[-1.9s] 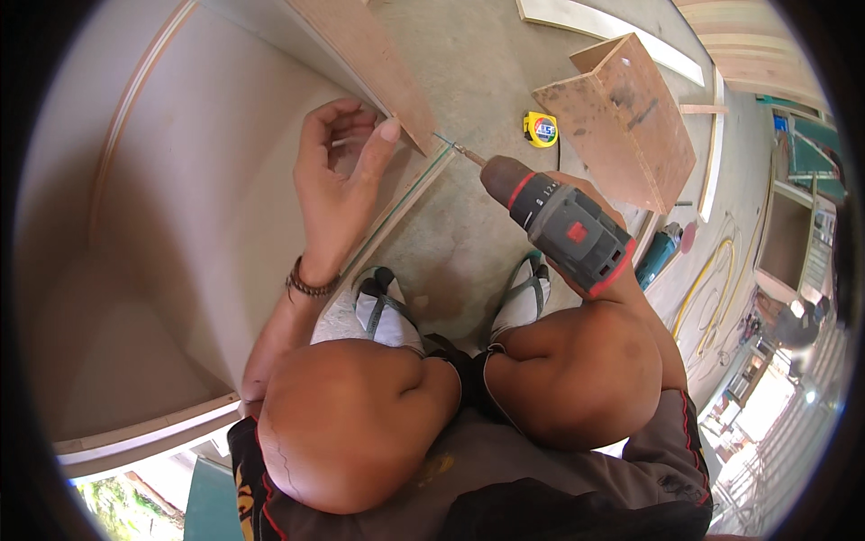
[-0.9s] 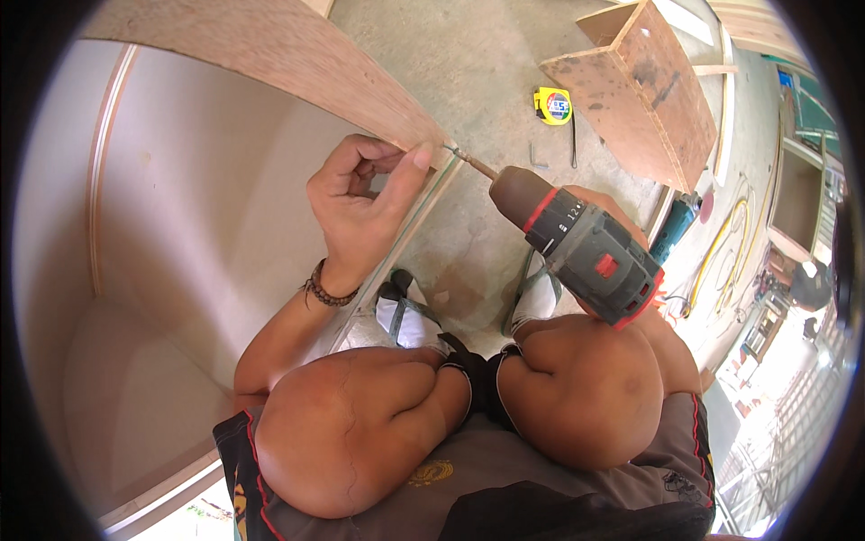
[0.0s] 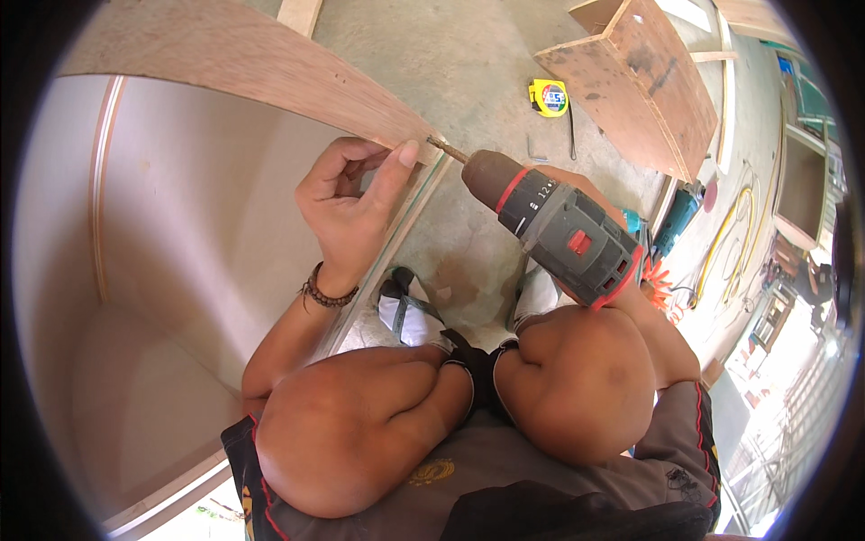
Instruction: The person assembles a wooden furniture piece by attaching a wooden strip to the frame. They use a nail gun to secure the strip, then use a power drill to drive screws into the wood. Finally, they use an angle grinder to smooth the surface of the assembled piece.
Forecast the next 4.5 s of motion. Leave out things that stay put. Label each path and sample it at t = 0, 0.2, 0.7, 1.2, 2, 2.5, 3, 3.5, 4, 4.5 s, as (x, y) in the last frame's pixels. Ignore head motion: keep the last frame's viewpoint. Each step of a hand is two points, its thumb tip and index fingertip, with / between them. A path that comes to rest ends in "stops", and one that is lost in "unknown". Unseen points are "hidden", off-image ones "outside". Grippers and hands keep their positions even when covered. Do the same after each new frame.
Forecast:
grey and red cordless drill: (561, 230) (565, 227) (563, 227) (567, 223) (572, 237) (650, 256) (621, 231) (596, 197) (638, 186) (790, 183)
left hand: (406, 155)/(390, 150) (408, 158)/(391, 148) (414, 160)/(395, 145) (417, 158)/(395, 145) (425, 166)/(398, 154) (428, 201)/(398, 224) (531, 167)/(534, 154) (555, 148)/(548, 135) (585, 105)/(570, 102) unknown
right hand: (528, 242)/(529, 186) (528, 236)/(527, 185) (525, 235)/(529, 177) (531, 229)/(530, 181) (553, 250)/(561, 201) (619, 264)/(636, 242) (592, 248)/(602, 233) (575, 220)/(579, 201) (611, 216)/(612, 190) (710, 195)/(718, 153)

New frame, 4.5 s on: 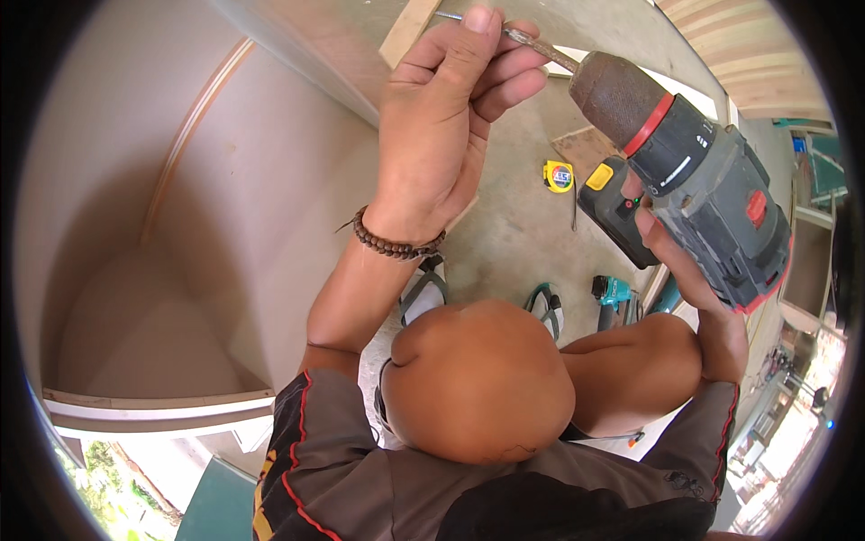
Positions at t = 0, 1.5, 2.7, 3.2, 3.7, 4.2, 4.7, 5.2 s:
grey and red cordless drill: (703, 196) (677, 158) (705, 154) (694, 176) (708, 195) (755, 185) (744, 167) (761, 175)
small metal screw: (450, 16) (336, 36) (430, 21) (425, 42) (477, 44) (555, 21) (551, 18) (562, 15)
left hand: (468, 20)/(504, 33) (340, 35)/(389, 11) (391, 80)/(442, 64) (382, 43)/(320, 37) (399, 79)/(341, 60) (412, 72)/(346, 62) (404, 68)/(354, 66) (402, 71)/(348, 66)
right hand: (637, 217)/(638, 185) (612, 224)/(617, 167) (630, 200)/(646, 138) (629, 211)/(649, 151) (615, 187)/(637, 138) (641, 200)/(656, 149) (634, 199)/(642, 138) (648, 198)/(659, 145)

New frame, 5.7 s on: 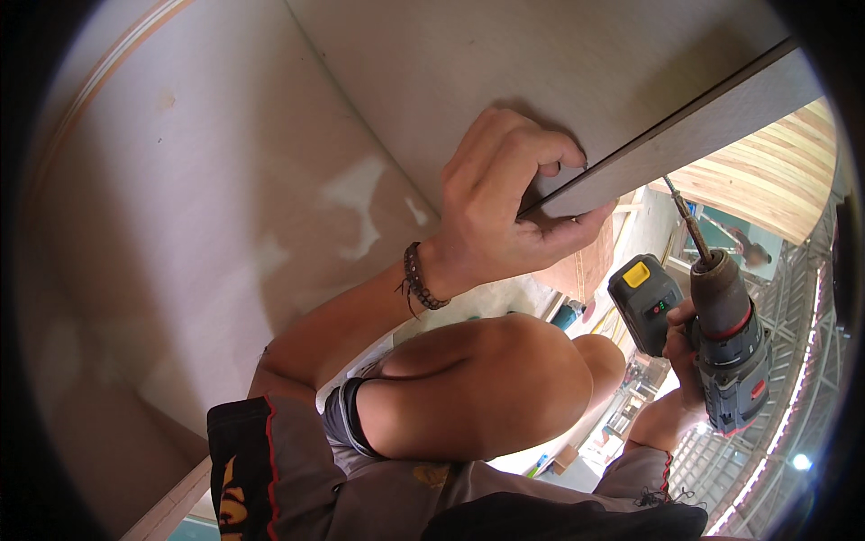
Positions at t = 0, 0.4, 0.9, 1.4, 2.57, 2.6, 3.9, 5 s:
grey and red cordless drill: (727, 349) (725, 345) (711, 338) (691, 327) (690, 313) (691, 310) (725, 352) (720, 352)
small metal screw: (669, 184) (664, 179) (634, 158) (619, 154) (596, 126) (595, 122) (686, 207) (664, 190)
left hand: (591, 190)/(570, 161) (591, 191)/(567, 154) (579, 191)/(565, 151) (565, 187)/(543, 149) (566, 183)/(546, 143) (571, 185)/(551, 142) (583, 205)/(562, 164) (582, 202)/(567, 172)
right hand: (673, 333)/(684, 312) (673, 329)/(686, 306) (665, 317)/(687, 290) (648, 313)/(671, 288) (652, 300)/(668, 273) (655, 301)/(670, 275) (665, 347)/(677, 317) (672, 333)/(676, 307)

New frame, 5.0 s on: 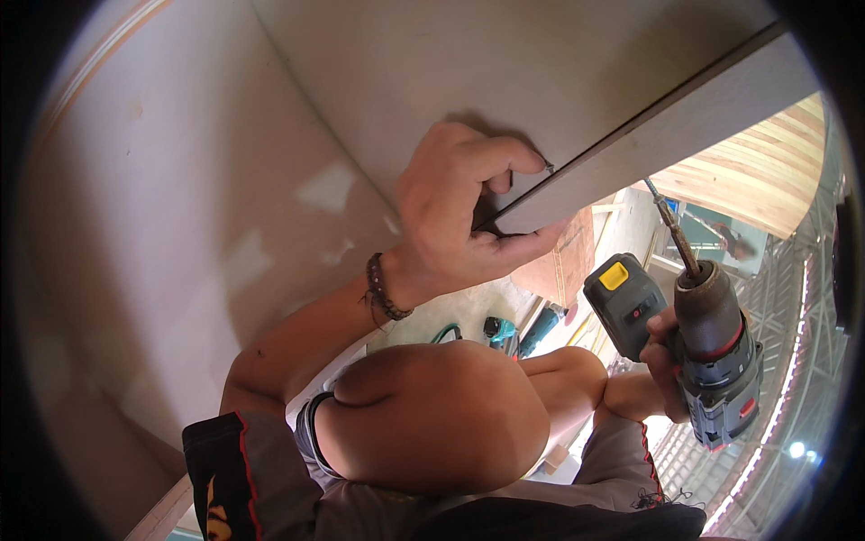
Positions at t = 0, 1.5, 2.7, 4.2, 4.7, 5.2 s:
grey and red cordless drill: (716, 365) (693, 340) (726, 289) (658, 181) (683, 335) (663, 349)
small metal screw: (651, 188) (555, 113) hidden hidden hidden hidden
left hand: (557, 202)/(537, 166) (526, 178)/(479, 161) (540, 161)/(511, 134) (526, 118)/(453, 49) (585, 69)/outside (423, 267)/(426, 259)
right hand: (662, 345)/(667, 317) (641, 313)/(660, 283) (665, 294)/(678, 258) (627, 248)/(641, 195) (665, 340)/(666, 318) (655, 342)/(655, 323)

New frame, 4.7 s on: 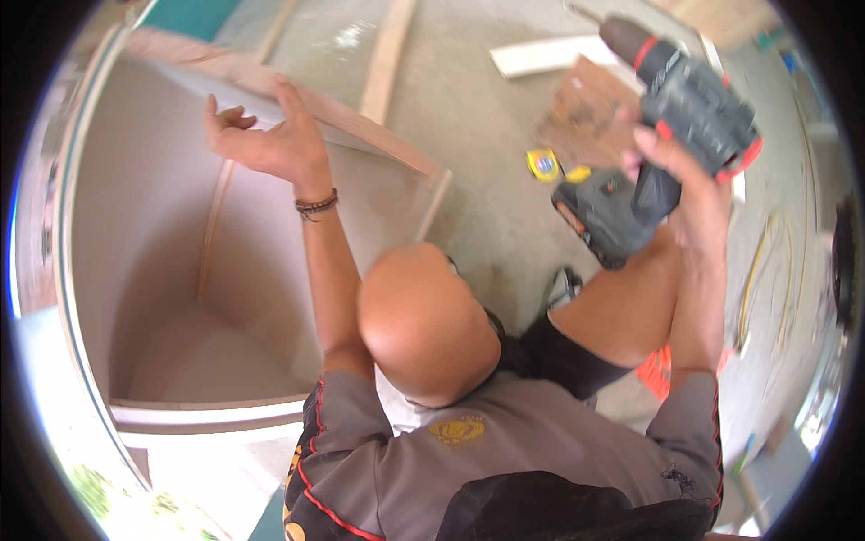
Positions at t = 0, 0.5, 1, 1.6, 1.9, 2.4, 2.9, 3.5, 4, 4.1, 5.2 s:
grey and red cordless drill: (687, 111) (727, 165) (621, 125) outside outside hidden hidden hidden hidden hidden hidden
small metal screw: hidden hidden hidden (216, 18) (188, 21) (151, 29) (147, 30) (143, 36) (144, 34) (141, 36) (147, 31)
left hand: (309, 79)/(240, 92) (510, 222)/(511, 214) (465, 82)/(475, 87) (214, 11)/outside (158, 22)/outside (148, 23)/(159, 2) (145, 26)/(150, 10) stops
right hand: (644, 132)/(641, 107) (693, 158)/(687, 135) (587, 166)/(586, 126) (372, 49)/(371, 20) outside outside outside outside outside outside outside

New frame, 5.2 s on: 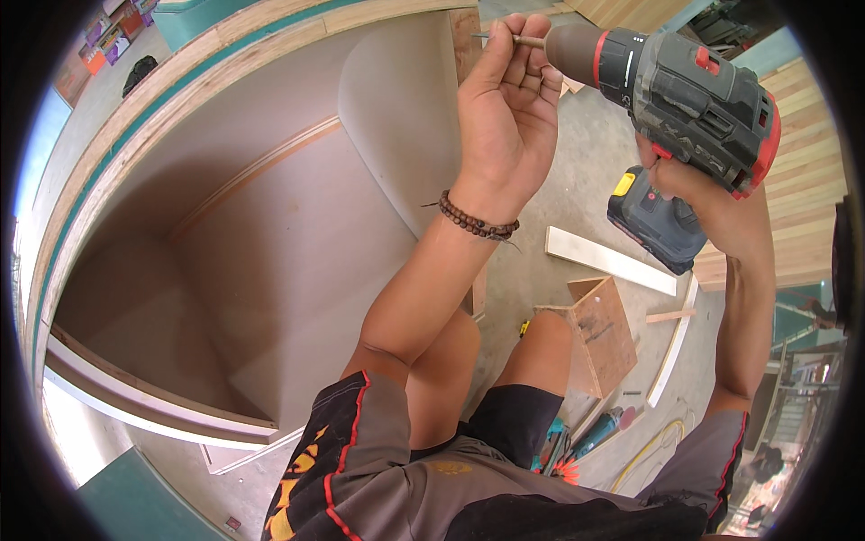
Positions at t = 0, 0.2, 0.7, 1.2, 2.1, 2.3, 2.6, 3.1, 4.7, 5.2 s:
grey and red cordless drill: (687, 105) (686, 103) (674, 99) (643, 93) (646, 96) (643, 97) (630, 97) (620, 94) (581, 476) (478, 505)
left hand: (486, 31)/(516, 21) (484, 32)/(508, 19) (474, 52)/(523, 75) outside outside outside outside outside unknown
right hand: (667, 172)/(660, 146) (666, 169)/(658, 142) (653, 160)/(642, 111) (637, 157)/(634, 113) (625, 167)/(640, 84) (621, 163)/(636, 90) (619, 156)/(631, 99) (611, 157)/(628, 58) (569, 475)/(598, 479) (468, 490)/(500, 494)

